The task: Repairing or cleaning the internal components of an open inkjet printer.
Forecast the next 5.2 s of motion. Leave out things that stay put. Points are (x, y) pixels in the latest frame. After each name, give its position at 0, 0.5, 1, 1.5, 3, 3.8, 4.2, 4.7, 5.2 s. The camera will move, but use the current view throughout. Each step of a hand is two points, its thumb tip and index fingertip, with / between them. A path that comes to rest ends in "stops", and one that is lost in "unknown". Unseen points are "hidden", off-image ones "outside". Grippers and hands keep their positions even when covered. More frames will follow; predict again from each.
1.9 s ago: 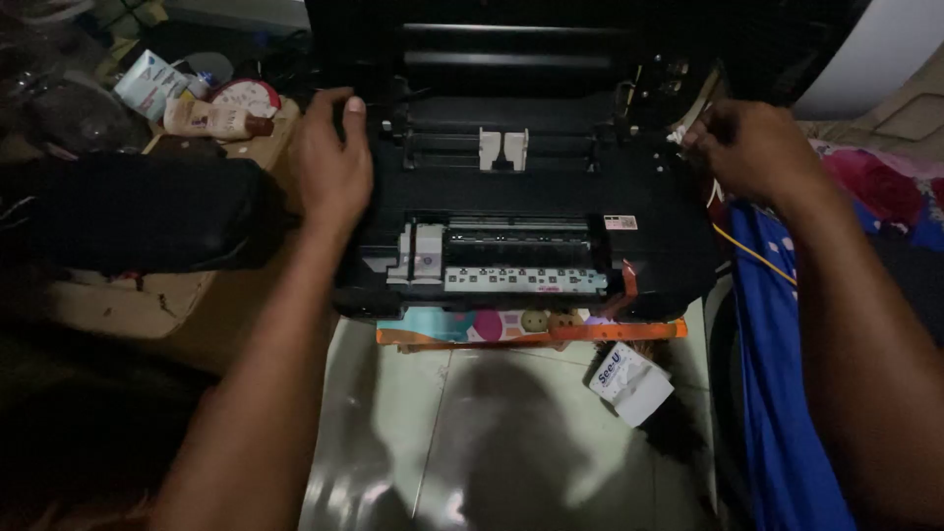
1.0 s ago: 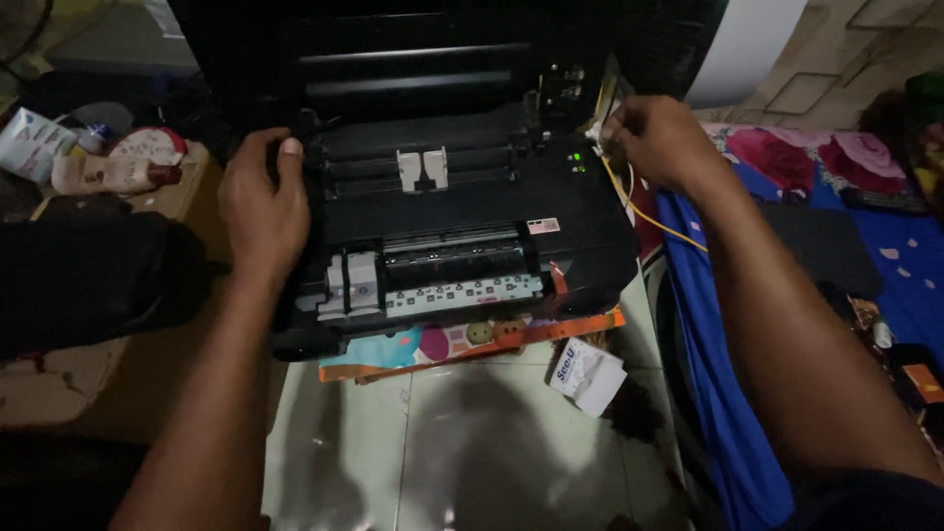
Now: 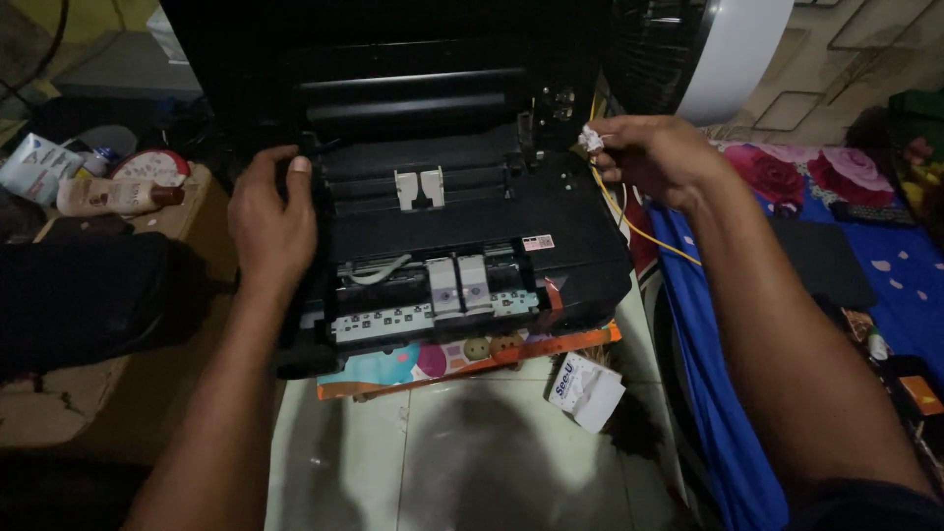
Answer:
small crumpled white tissue: (590, 140) (564, 142) (527, 164) (525, 156) hidden hidden hidden hidden hidden
left hand: (298, 159)/(290, 153) (295, 157)/(289, 153) (286, 160)/(280, 153) (278, 159)/(270, 152) (277, 161)/(265, 152) (295, 168)/(284, 159) stops
right hand: (611, 135)/(588, 126) (571, 136)/(571, 131) (535, 163)/(526, 142) (540, 166)/(533, 143) (523, 159)/(529, 150) (526, 162)/(529, 145) (537, 163)/(547, 158) (532, 162)/(534, 129) (532, 157)/(535, 142)

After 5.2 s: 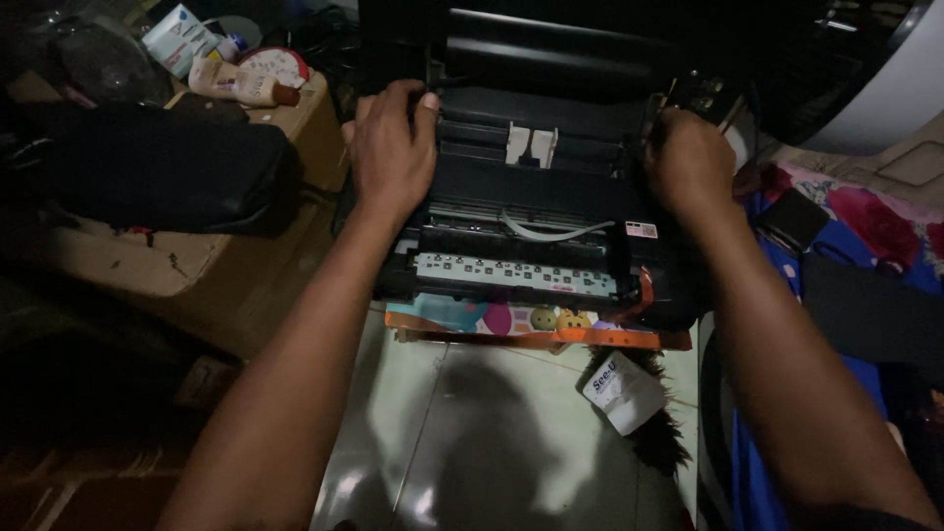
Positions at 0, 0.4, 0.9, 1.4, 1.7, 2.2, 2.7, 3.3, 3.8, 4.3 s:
small crumpled white tissue: hidden hidden (644, 168) (660, 126) (648, 132) hidden hidden (647, 133) hidden hidden
right hand: (653, 145)/(660, 130) (667, 174)/(665, 137) (660, 173)/(671, 149) (672, 121)/(686, 116) (658, 138)/(669, 121) (650, 140)/(661, 123) (656, 143)/(660, 128) (651, 132)/(664, 93) (633, 156)/(673, 93) (649, 136)/(662, 107)

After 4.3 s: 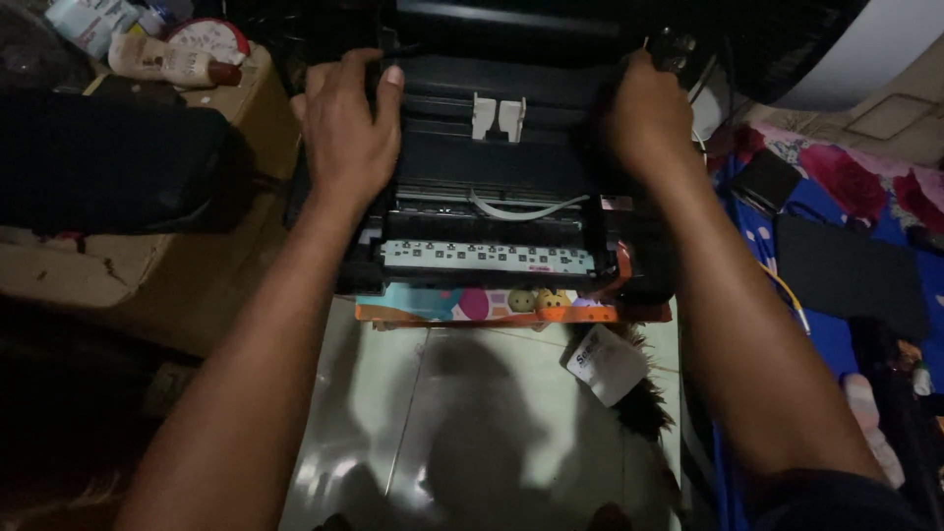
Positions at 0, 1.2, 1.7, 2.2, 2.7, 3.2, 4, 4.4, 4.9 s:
small crumpled white tissue: hidden hidden hidden hidden hidden hidden hidden (694, 96) (619, 123)
right hand: (624, 101)/(637, 70) (648, 93)/(651, 89) (648, 105)/(658, 90) (643, 103)/(652, 84) (637, 103)/(641, 102) (626, 128)/(646, 117) (615, 139)/(644, 127) (712, 100)/(712, 100) (627, 135)/(634, 121)

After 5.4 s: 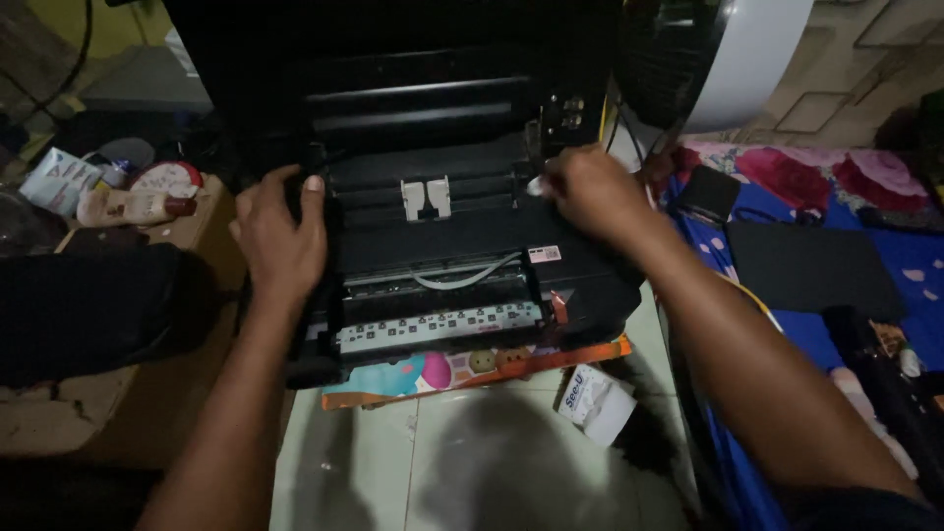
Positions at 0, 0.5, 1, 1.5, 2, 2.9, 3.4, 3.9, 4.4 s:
small crumpled white tissue: (535, 187) (529, 169) (522, 149) hidden hidden hidden hidden (618, 149) (602, 188)
left hand: (315, 181)/(296, 170) (315, 179)/(292, 167) (316, 183)/(296, 172) (310, 179)/(292, 169) (294, 179)/(282, 167) (292, 179)/(285, 166) (293, 177)/(283, 164) (281, 175)/(280, 173) (296, 179)/(271, 158)
right hand: (550, 193)/(551, 185) (528, 202)/(518, 185) (530, 150)/(540, 140) (524, 174)/(523, 166) (517, 172)/(532, 166) (533, 162)/(539, 169) (518, 165)/(524, 169) (627, 148)/(632, 145) (617, 173)/(622, 182)

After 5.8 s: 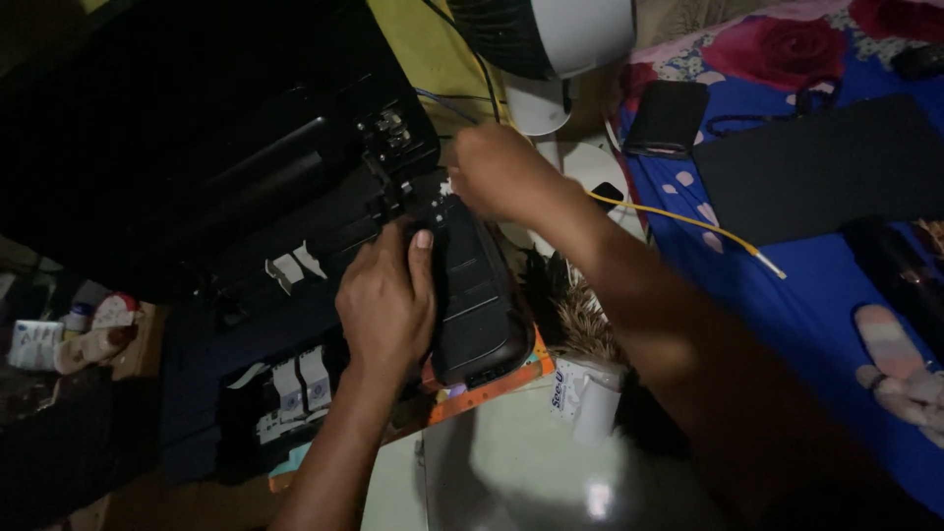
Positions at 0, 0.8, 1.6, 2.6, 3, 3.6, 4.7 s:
small crumpled white tissue: (445, 187) (448, 192) (495, 184) (470, 241) (471, 256) (462, 239) (474, 242)
left hand: (423, 233)/(411, 222) (431, 242)/(416, 236) (427, 237)/(407, 233) (421, 239)/(405, 229) (417, 241)/(397, 237) (415, 247)/(400, 245) (424, 247)/(406, 253)
right hand: (458, 176)/(474, 176) (471, 180)/(466, 177) (505, 189)/(506, 191) (485, 234)/(497, 236) (486, 238)/(488, 249) (478, 229)/(484, 230) (486, 225)/(486, 229)

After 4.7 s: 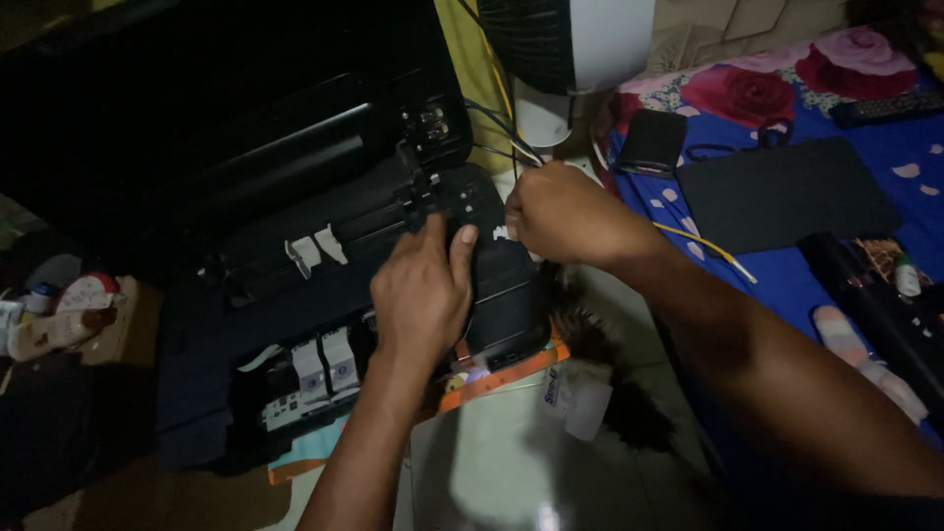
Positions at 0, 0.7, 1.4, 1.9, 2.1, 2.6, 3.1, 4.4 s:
small crumpled white tissue: (501, 233) (509, 261) (510, 246) (510, 235) (508, 248) (496, 232) (505, 246) (507, 245)
left hand: (468, 228)/(444, 236) (468, 233)/(443, 234) (463, 232)/(443, 238) (462, 234)/(440, 231) (456, 236)/(447, 230) (474, 253)/(445, 221) (532, 347)/(434, 212) (525, 355)/(444, 204)
right hand: (515, 217)/(513, 222) (519, 250)/(521, 248) (543, 207)/(542, 199) (520, 228)/(515, 218) (514, 242)/(511, 242) (499, 226)/(507, 220) (520, 244)/(519, 243) (515, 247)/(513, 241)

